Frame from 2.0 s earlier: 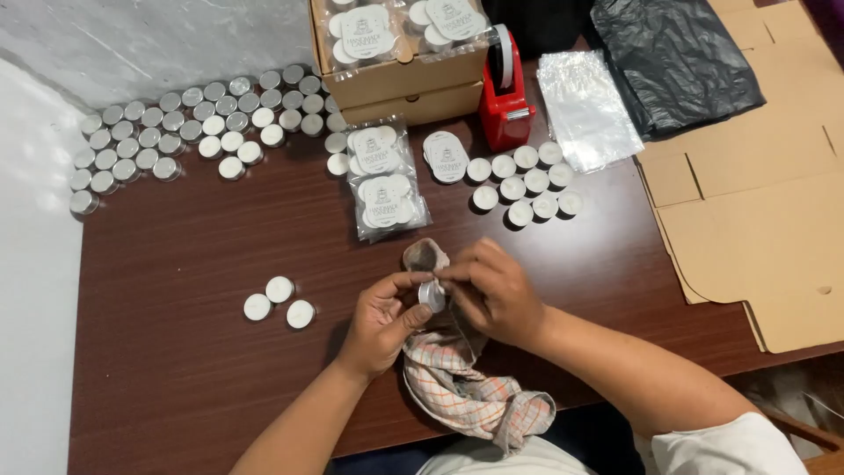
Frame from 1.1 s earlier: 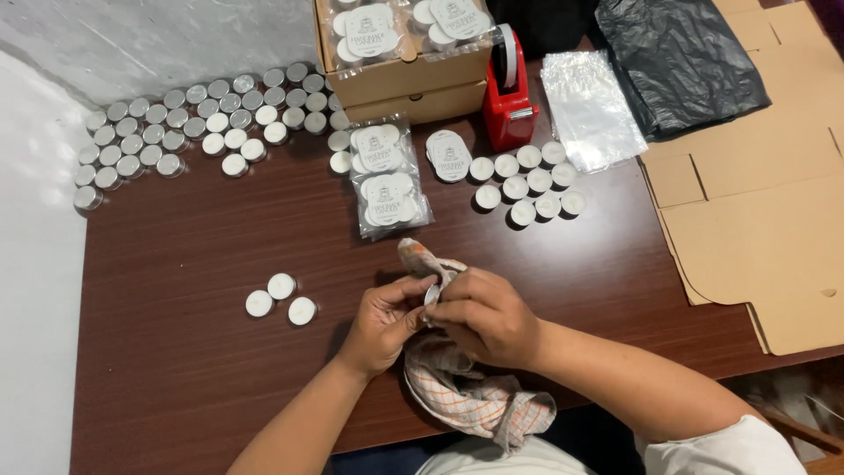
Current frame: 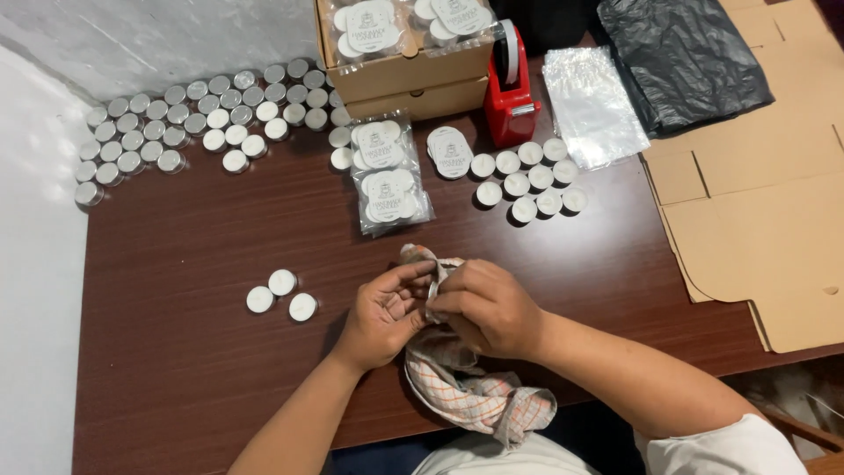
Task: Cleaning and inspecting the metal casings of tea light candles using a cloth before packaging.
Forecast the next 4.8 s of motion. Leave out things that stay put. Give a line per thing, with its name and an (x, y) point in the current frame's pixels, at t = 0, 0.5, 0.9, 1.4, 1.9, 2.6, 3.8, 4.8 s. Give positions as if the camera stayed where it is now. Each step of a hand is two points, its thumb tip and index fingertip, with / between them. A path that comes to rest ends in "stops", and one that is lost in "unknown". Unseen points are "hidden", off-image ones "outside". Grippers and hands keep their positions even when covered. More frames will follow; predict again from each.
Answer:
left hand: (440, 311)/(434, 265) (432, 301)/(428, 267) (431, 298)/(433, 268) (425, 297)/(430, 271) (432, 299)/(435, 277) (441, 300)/(448, 276) (424, 296)/(432, 272) (442, 301)/(451, 277)
right hand: (439, 307)/(432, 304) (433, 304)/(430, 299) (445, 277)/(442, 272) (439, 301)/(434, 302) (437, 303)/(433, 303) (445, 277)/(441, 274) (436, 303)/(432, 303) (446, 279)/(439, 276)

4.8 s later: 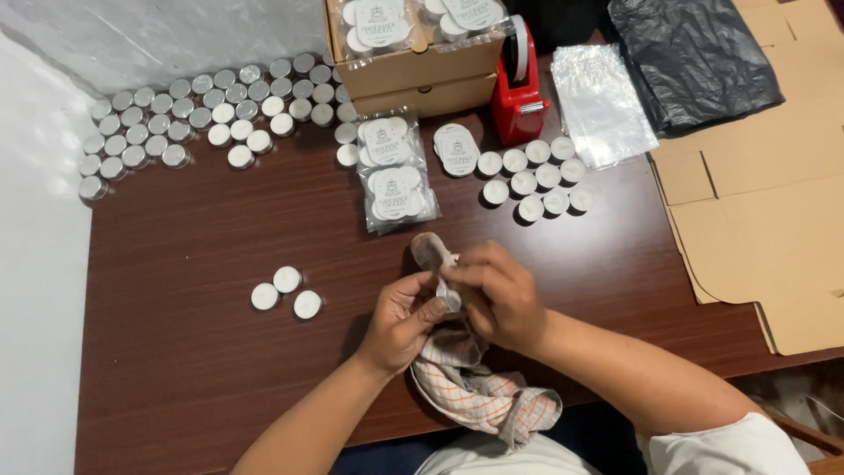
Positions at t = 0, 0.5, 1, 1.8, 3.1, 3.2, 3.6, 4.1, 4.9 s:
plaid cloth: (467, 372) (467, 373) (469, 370) (473, 354) (458, 348) (455, 348) (455, 350) (455, 348) (467, 377)
tea light candle in metal cup: (447, 296) (432, 289) (447, 286) (506, 218) stops
tea light candle in metal cup: (307, 305) (307, 305) (307, 305) (307, 305) (307, 305) (308, 304) (308, 303) (383, 268) (424, 272)
left hand: (449, 299)/(458, 275) (414, 292)/(437, 269) (446, 297)/(449, 278) (476, 327)/(471, 302) (416, 294)/(412, 288) (348, 289)/(338, 277) (316, 326)/(304, 298) (395, 286)/(383, 248) (432, 289)/(427, 258)
right hand: (454, 278)/(447, 274) (462, 272)/(456, 266) (447, 302)/(440, 279) (506, 212)/(505, 207) (459, 280)/(455, 263) (459, 276)/(453, 263) (459, 271)/(458, 263) (472, 254)/(457, 255) (447, 297)/(431, 272)

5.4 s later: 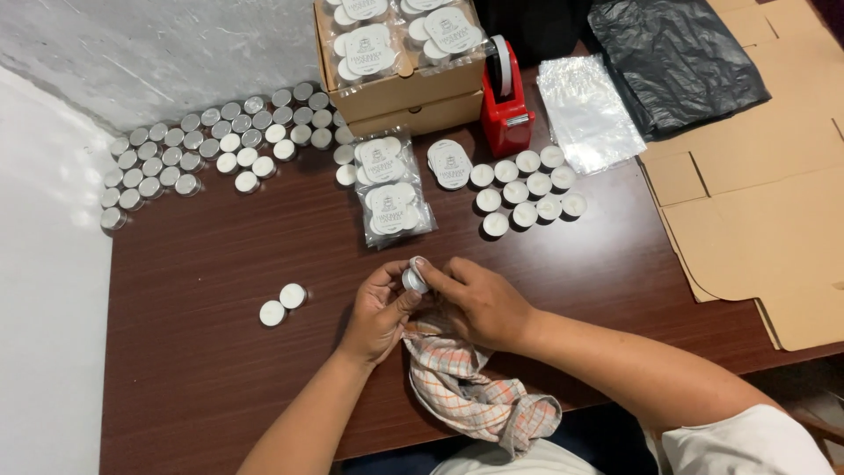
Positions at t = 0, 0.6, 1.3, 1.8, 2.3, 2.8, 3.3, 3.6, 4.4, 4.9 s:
right hand: (446, 301)/(420, 266) (445, 312)/(415, 268) (437, 322)/(409, 286) (443, 310)/(415, 267) (449, 321)/(419, 281) (443, 317)/(414, 274) (447, 324)/(416, 280) (447, 322)/(416, 277) (446, 313)/(414, 268) (443, 326)/(412, 286)

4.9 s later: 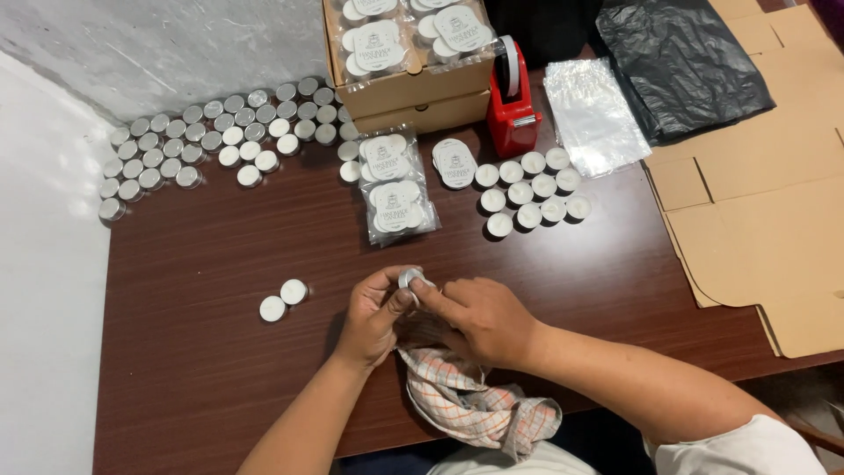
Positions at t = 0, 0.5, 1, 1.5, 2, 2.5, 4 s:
tea light candle in metal cup: (410, 280) (424, 289) (427, 295) (427, 293) (414, 281) (416, 280) (407, 294)
left hand: (411, 286)/(417, 270) (437, 301)/(434, 276) (440, 309)/(437, 289) (443, 315)/(438, 287) (420, 294)/(412, 265) (425, 294)/(414, 265) (388, 269)/(424, 286)
right hand: (445, 326)/(416, 285) (449, 316)/(421, 273) (445, 313)/(422, 279) (441, 333)/(413, 300) (444, 329)/(417, 283) (439, 333)/(415, 279) (435, 322)/(400, 302)

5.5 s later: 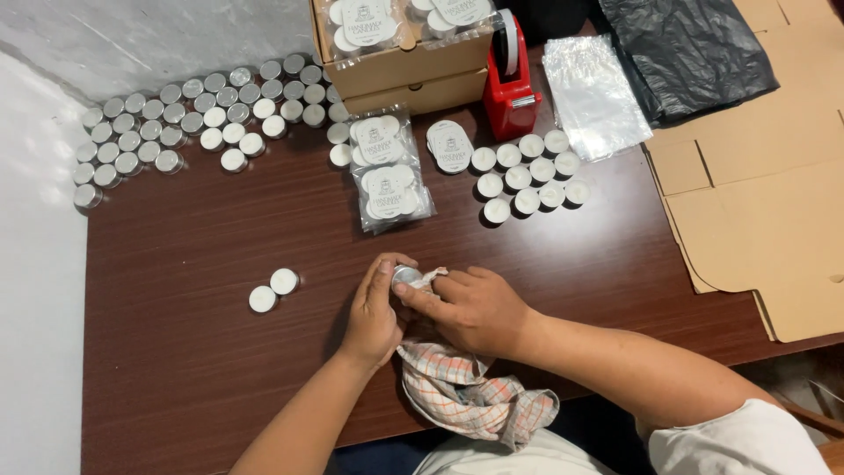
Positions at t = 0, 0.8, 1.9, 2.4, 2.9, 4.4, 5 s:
tea light candle in metal cup: (406, 277) (423, 267) (429, 278) (424, 274) (413, 266) (415, 274) (427, 283)
left hand: (384, 262)/(414, 262) (426, 283)/(414, 245) (433, 294)/(427, 264) (426, 288)/(424, 254) (411, 272)/(412, 244) (410, 282)/(411, 257) (428, 291)/(428, 264)
right hand: (433, 309)/(399, 286) (454, 266)/(445, 244) (449, 277)/(428, 267) (445, 286)/(424, 273) (438, 290)/(424, 270) (439, 283)/(433, 281) (436, 281)/(433, 276)

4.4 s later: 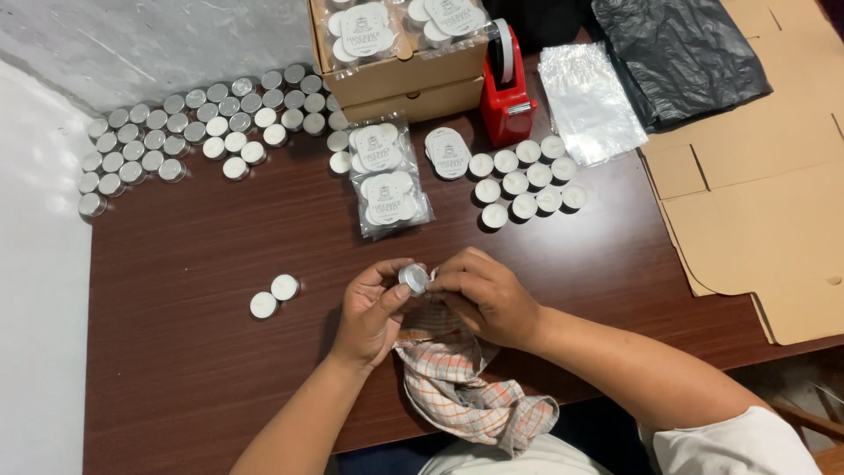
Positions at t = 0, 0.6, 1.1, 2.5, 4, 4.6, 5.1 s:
tea light candle in metal cup: (414, 278) (426, 287) (430, 287) (425, 288) (429, 293) (431, 292) (428, 283)
left hand: (408, 287)/(410, 262) (426, 295)/(427, 269) (433, 298)/(431, 270) (430, 298)/(429, 269) (432, 300)/(428, 275) (432, 302)/(429, 273) (431, 299)/(428, 262)

